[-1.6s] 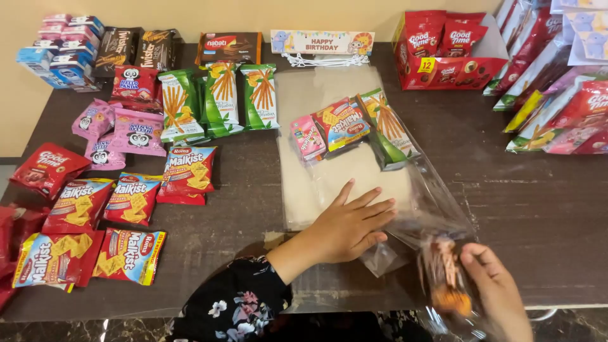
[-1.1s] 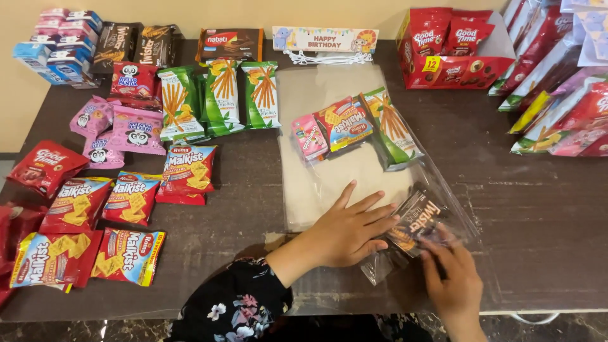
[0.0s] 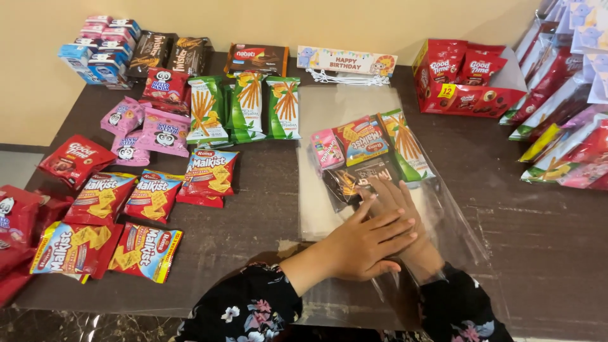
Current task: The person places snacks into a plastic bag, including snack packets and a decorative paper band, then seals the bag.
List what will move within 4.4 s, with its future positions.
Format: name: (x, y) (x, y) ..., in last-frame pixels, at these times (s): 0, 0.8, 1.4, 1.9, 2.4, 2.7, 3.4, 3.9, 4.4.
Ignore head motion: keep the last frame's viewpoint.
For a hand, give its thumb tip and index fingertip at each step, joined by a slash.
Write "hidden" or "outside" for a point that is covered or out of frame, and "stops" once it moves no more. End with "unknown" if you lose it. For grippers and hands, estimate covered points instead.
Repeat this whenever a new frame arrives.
red Hello Panda packet: (165, 85) (165, 85) (165, 85) (165, 85) (165, 85) (165, 85) (165, 85) (171, 84) (169, 67)
left hand: (400, 274)/(415, 236) (376, 225)/(369, 185) (376, 229)/(370, 189) (376, 229)/(370, 189) (374, 230)/(370, 190) (372, 246)/(370, 203) (209, 227)/(187, 196) (175, 98)/(150, 86) (187, 93)/(146, 70)
right hand: (354, 221)/(359, 185) (370, 217)/(380, 182) (371, 213)/(379, 180) (371, 215)/(394, 181) (375, 218)/(403, 184) (377, 222)/(403, 190) (414, 272)/(425, 236) (436, 285)/(428, 271) (441, 287)/(430, 278)

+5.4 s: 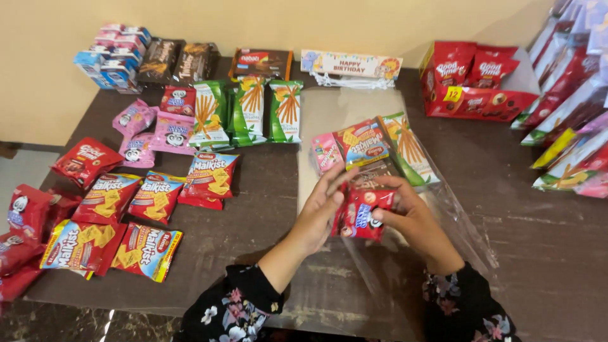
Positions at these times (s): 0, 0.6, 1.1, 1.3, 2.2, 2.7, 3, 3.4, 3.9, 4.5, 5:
red Hello Panda packet: (366, 213) (361, 213) (462, 289) (459, 324) (441, 255) (374, 202) (353, 192) (357, 191) (360, 192) (356, 186) (361, 183)
left hand: (343, 195)/(344, 161) (333, 183)/(350, 173) (398, 305)/(411, 258) (399, 289)/(407, 261) (415, 293)/(424, 265) (416, 293)/(427, 264) (414, 291)/(427, 262) (415, 294)/(430, 267) (414, 298)/(433, 274) (413, 298)/(432, 273) (363, 202)/(358, 170)
right hand: (373, 216)/(378, 175) (374, 215)/(374, 189) (485, 294)/(487, 254) (485, 327)/(474, 308) (460, 275)/(462, 254) (391, 326)/(388, 287) (369, 312)/(371, 274) (366, 234)/(363, 206) (378, 221)/(364, 204) (364, 227)/(357, 201) (364, 233)/(367, 204)

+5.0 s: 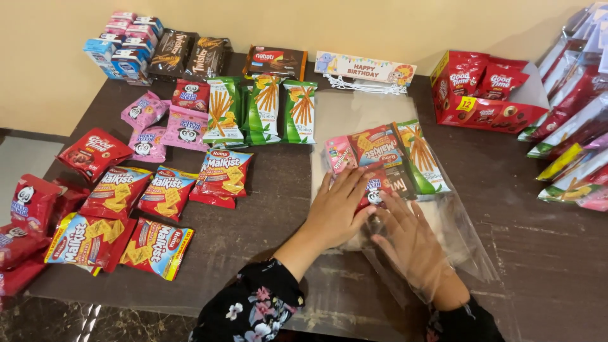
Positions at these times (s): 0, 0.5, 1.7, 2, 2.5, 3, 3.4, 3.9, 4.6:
red Good Time cookie packet: (95, 152) (95, 152) (95, 152) (95, 152) (95, 152) (115, 143) (262, 137) (427, 199) (388, 210)
left hand: (375, 206)/(370, 174) (381, 216)/(377, 178) (383, 222)/(388, 186) (374, 210)/(366, 166) (124, 148)/(89, 127) (113, 153)/(113, 147) (233, 155)/(248, 126) (418, 240)/(407, 178) (362, 185)/(378, 183)
right hand: (373, 237)/(377, 208) (372, 235)/(372, 204) (413, 331)/(423, 287) (413, 329)/(423, 286) (417, 324)/(430, 288) (415, 325)/(431, 289) (501, 323)/(488, 310) (437, 182)/(420, 177) (417, 187)/(408, 195)

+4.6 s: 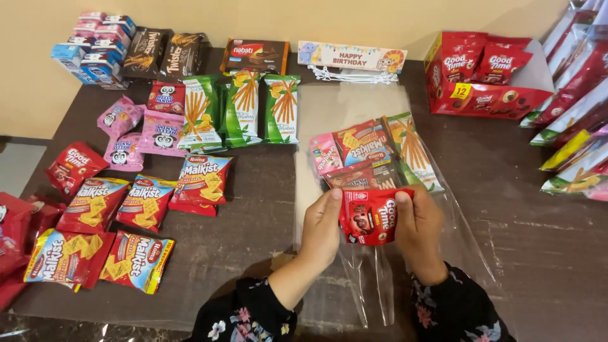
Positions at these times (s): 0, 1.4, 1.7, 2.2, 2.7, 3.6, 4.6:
red Hello Panda packet: (350, 179) (350, 179) (350, 179) (350, 179) (350, 179) (350, 179) (367, 190)
red Good Time cookie packet: (372, 216) (375, 187) (381, 200) (421, 175) (501, 268) (454, 311) (422, 205)
left hand: (341, 191)/(360, 188) (345, 196)/(344, 170) (352, 205)/(356, 178) (371, 221)/(375, 194) (407, 314)/(418, 268) (431, 308)/(433, 277) (378, 198)/(373, 166)
right hand: (404, 190)/(396, 197) (377, 210)/(385, 198) (395, 191)/(389, 174) (445, 164)/(420, 166) (522, 280)/(510, 262) (482, 318)/(470, 311) (432, 223)/(433, 217)

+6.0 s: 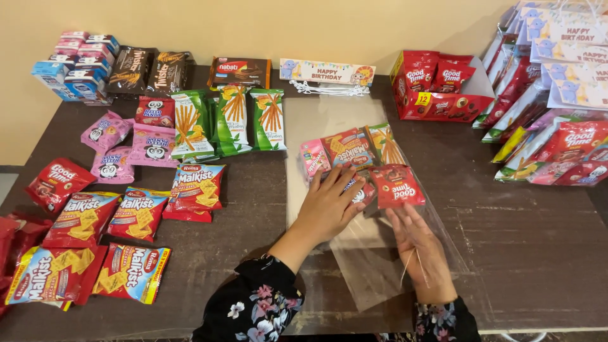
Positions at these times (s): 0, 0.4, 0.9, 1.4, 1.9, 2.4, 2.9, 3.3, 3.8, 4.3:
red Good Time cookie packet: (396, 187) (394, 180) (396, 180) (395, 178) (392, 176) stops
left hand: (363, 205)/(364, 180) (363, 206)/(363, 180) (326, 175)/(328, 157) (355, 197)/(361, 174) (363, 207)/(362, 179) (363, 206)/(361, 176) (327, 176)/(326, 161) (359, 203)/(360, 176) stops
right hand: (403, 222)/(404, 205) (396, 228)/(403, 203) (367, 232)/(366, 200) (354, 235)/(354, 199) (366, 218)/(386, 184) (361, 215)/(378, 180) (357, 218)/(353, 197) (348, 223)/(351, 195) (365, 213)/(381, 181) (370, 204)/(378, 177)

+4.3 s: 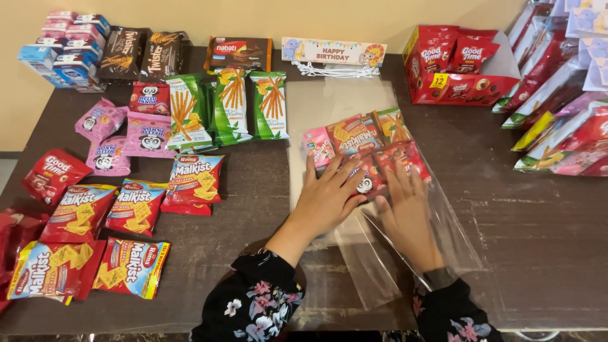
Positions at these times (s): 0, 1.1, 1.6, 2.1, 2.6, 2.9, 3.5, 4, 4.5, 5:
clear plastic snack bag: (384, 199) (384, 201) (386, 203) (390, 202) (380, 200) (367, 211) (366, 210) (366, 207) (367, 207) (370, 201)
red Hello Panda packet: (361, 179) (360, 179) (357, 181) (357, 181) (358, 182) (346, 184) (345, 184) (345, 181) (345, 181) (348, 177)
red Good Time cookie packet: (402, 163) (401, 163) (402, 166) (402, 166) (402, 167) (394, 181) stops
left hand: (366, 198)/(366, 170) (365, 200)/(374, 176) (313, 168)/(318, 152) (329, 210)/(323, 222) (327, 210)/(326, 217) (301, 202)/(303, 212) (320, 212)/(301, 189) (314, 205)/(298, 185) (302, 206)/(300, 196) (303, 202)/(294, 193)
right hand: (377, 198)/(386, 168) (375, 206)/(391, 169) (424, 300)/(421, 263) (460, 178)/(455, 175) (438, 189)/(442, 183) (429, 214)/(433, 204) (424, 212)/(432, 201) (426, 208)/(437, 203) (428, 210)/(438, 204) (434, 203)/(450, 199)

